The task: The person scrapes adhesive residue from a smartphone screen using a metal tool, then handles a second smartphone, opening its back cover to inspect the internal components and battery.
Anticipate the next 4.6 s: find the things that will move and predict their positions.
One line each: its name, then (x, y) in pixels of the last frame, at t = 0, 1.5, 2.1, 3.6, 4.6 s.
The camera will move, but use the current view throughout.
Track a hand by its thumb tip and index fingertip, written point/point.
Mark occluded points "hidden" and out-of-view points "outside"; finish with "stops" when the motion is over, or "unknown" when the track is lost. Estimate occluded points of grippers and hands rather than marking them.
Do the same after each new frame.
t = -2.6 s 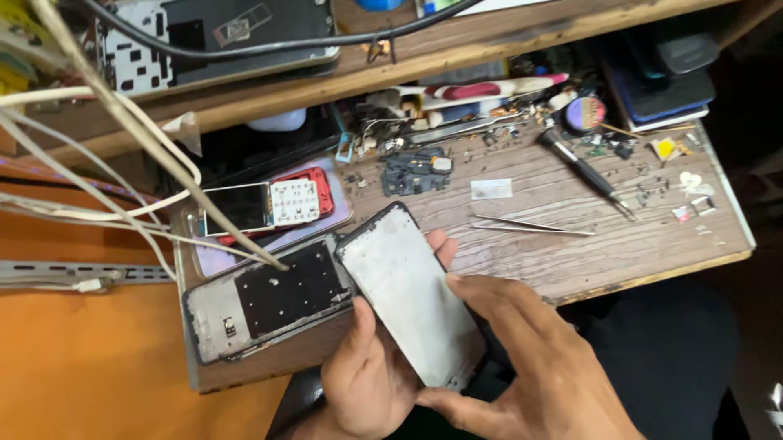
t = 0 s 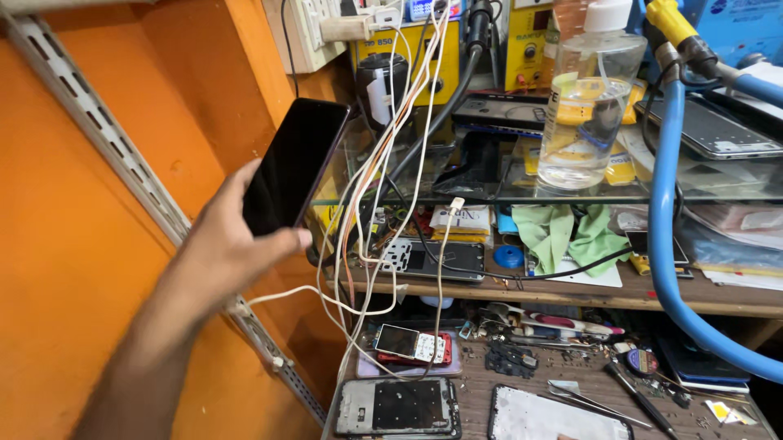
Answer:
purple smartphone with exposed battery: (294, 167) outside outside outside outside
white charging cable: (306, 291) outside outside outside outside
left hand: (306, 239)/(270, 161) outside/(362, 438) outside outside outside
right hand: outside/(551, 422) outside outside outside outside

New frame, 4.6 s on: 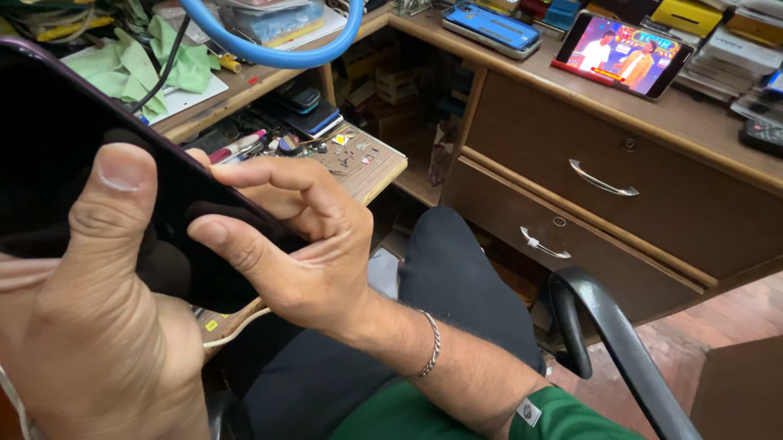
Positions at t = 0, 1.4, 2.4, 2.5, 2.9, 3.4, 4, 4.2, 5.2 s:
purple smartphone with exposed battery: (128, 189) (138, 185) (179, 191) (179, 192) (172, 192) (168, 191) (180, 182) (161, 159) (187, 252)
white charging cable: (235, 332) (238, 330) (244, 319) (242, 319) (237, 316) (234, 315) (235, 314) (77, 375) (177, 432)
left hand: (135, 166)/(125, 164) (162, 168)/(161, 172) (173, 150)/(157, 137) (170, 151)/(155, 138) (164, 147)/(152, 134) (162, 146)/(144, 130) (156, 147)/(128, 104) (214, 171)/outside (99, 228)/(223, 145)
right hand: (211, 231)/(237, 183) (239, 210)/(268, 163) (247, 198)/(265, 152) (246, 198)/(264, 153) (241, 196)/(259, 151) (235, 194)/(252, 150) (249, 189)/(279, 146) (204, 196)/(246, 157) (238, 199)/(238, 168)

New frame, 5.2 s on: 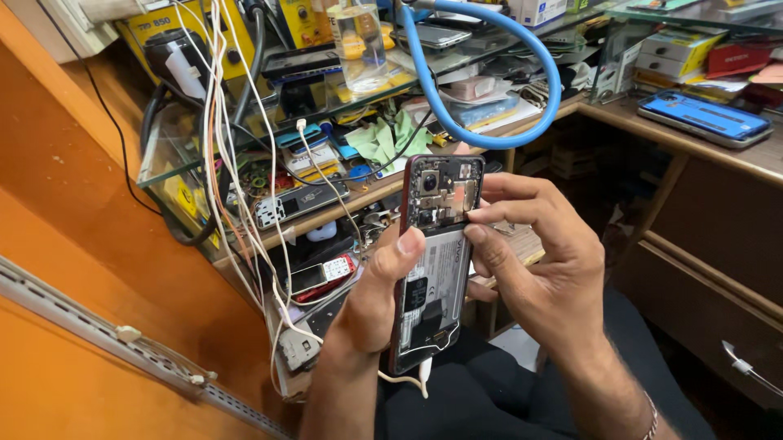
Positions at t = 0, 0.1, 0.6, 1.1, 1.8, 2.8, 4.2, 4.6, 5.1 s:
purple smartphone with exposed battery: (434, 260) (438, 262) (443, 272) (446, 265) (465, 243) (440, 275) (442, 271) (440, 267) (435, 269)
white charging cable: (404, 380) (403, 383) (394, 389) (392, 378) (308, 347) (393, 394) (377, 407) stops
left hand: (409, 232)/(469, 195) (417, 236)/(462, 179) (441, 246)/(467, 177) (444, 250)/(457, 159) (485, 283)/(473, 160) (443, 247)/(462, 166) (445, 248)/(476, 224) (442, 243)/(470, 225) (432, 247)/(467, 211)
right hand: (470, 233)/(480, 211) (472, 234)/(479, 212) (478, 235)/(487, 222) (478, 235)/(480, 216) (482, 237)/(480, 215) (466, 245)/(479, 224) stops

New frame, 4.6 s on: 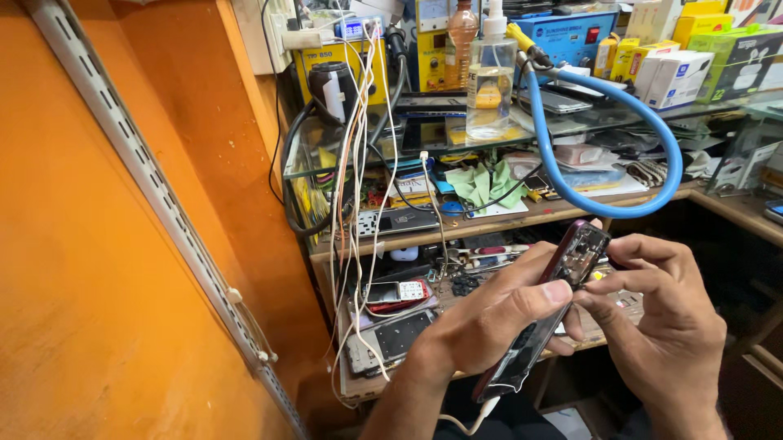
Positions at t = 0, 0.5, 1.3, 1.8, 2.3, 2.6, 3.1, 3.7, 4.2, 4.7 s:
white charging cable: (455, 422) (456, 422) (466, 425) (465, 424) (472, 424) (464, 428) (457, 425) (453, 424) (455, 420) (481, 422)
left hand: (560, 286)/(581, 278) (550, 287)/(580, 265) (514, 262)/(575, 266) (524, 276)/(575, 278) (556, 295)/(586, 266) (555, 291)/(594, 295) (544, 284)/(583, 294) (551, 279)/(579, 306) (545, 282)/(586, 286) (530, 287)/(581, 282)
right hand: (576, 296)/(595, 278) (577, 297)/(594, 281) (568, 304)/(593, 287) (566, 300)/(591, 281) (568, 303)/(581, 279) (565, 306)/(589, 292) (569, 296)/(590, 281) (572, 296)/(589, 280) (575, 295)/(597, 287) (567, 310)/(605, 270)

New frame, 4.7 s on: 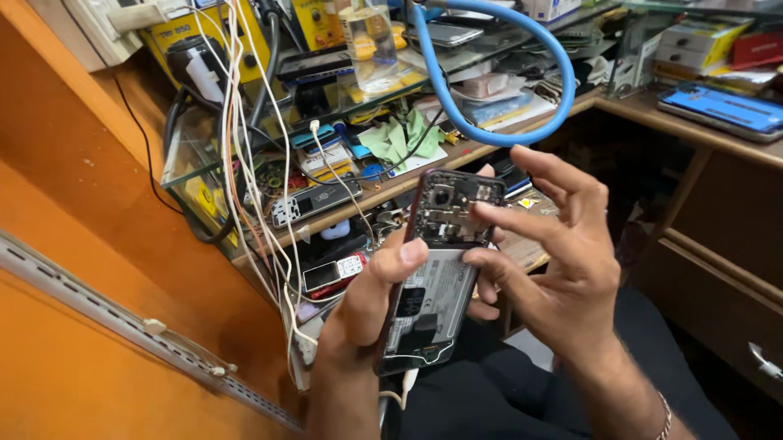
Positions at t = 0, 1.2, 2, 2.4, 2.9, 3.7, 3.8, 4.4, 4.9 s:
purple smartphone with exposed battery: (440, 269) (438, 275) (441, 272) (441, 271) (443, 272) (446, 264) (448, 263) (423, 215) (417, 214)
white charging cable: (393, 396) (402, 399) (399, 407) (399, 406) (399, 407) (399, 395) (400, 397) (433, 344) (332, 362)
left hand: (415, 246)/(476, 223) (405, 258)/(477, 185) (386, 224)/(475, 222) (387, 221)/(476, 216) (397, 226)/(475, 200) (415, 220)/(478, 206) (407, 221)/(479, 211) (481, 218)/(356, 135) (481, 217)/(320, 143)
right hand: (462, 257)/(485, 209) (475, 265)/(493, 238) (481, 266)/(500, 242) (481, 266)/(500, 242) (486, 258)/(543, 183) (481, 258)/(506, 180) (482, 254)/(505, 175) (461, 298)/(441, 236) (458, 284)/(431, 272)

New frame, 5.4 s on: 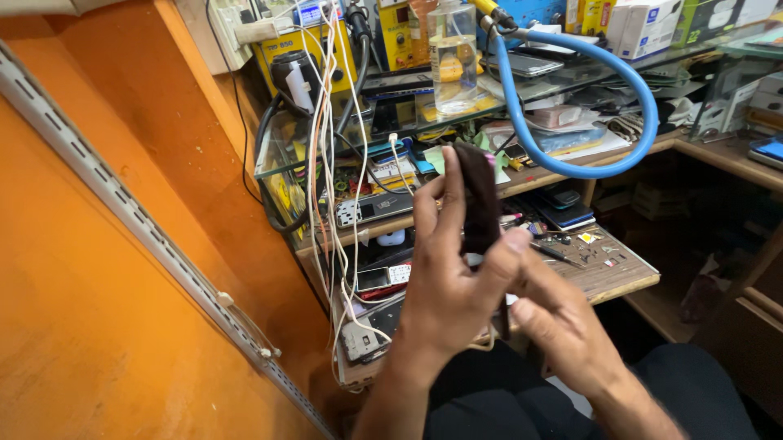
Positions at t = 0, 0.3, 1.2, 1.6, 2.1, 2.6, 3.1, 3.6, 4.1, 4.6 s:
purple smartphone with exposed battery: (480, 226) (515, 267) (537, 293) (535, 295) (540, 302) (532, 294) (534, 291) (525, 279) (535, 289) (539, 291)
white charging cable: (480, 347) (459, 389) (464, 405) (459, 406) (446, 414) (439, 407) (444, 405) (451, 407) (457, 408) (457, 409)
left hand: (520, 237)/(444, 149) (509, 246)/(551, 205) (525, 267)/(582, 250) (527, 268)/(583, 254) (535, 280)/(588, 280) (533, 271)/(584, 264) (535, 267)/(590, 260) (496, 245)/(564, 238) (524, 268)/(585, 253) (529, 272)/(586, 255)
right hand: (518, 301)/(496, 255) (573, 258)/(554, 196) (578, 269)/(570, 225) (622, 243)/(602, 212) (624, 246)/(621, 225) (626, 237)/(611, 221) (619, 228)/(603, 204) (576, 277)/(560, 232) (575, 258)/(555, 208) (580, 256)/(559, 220)

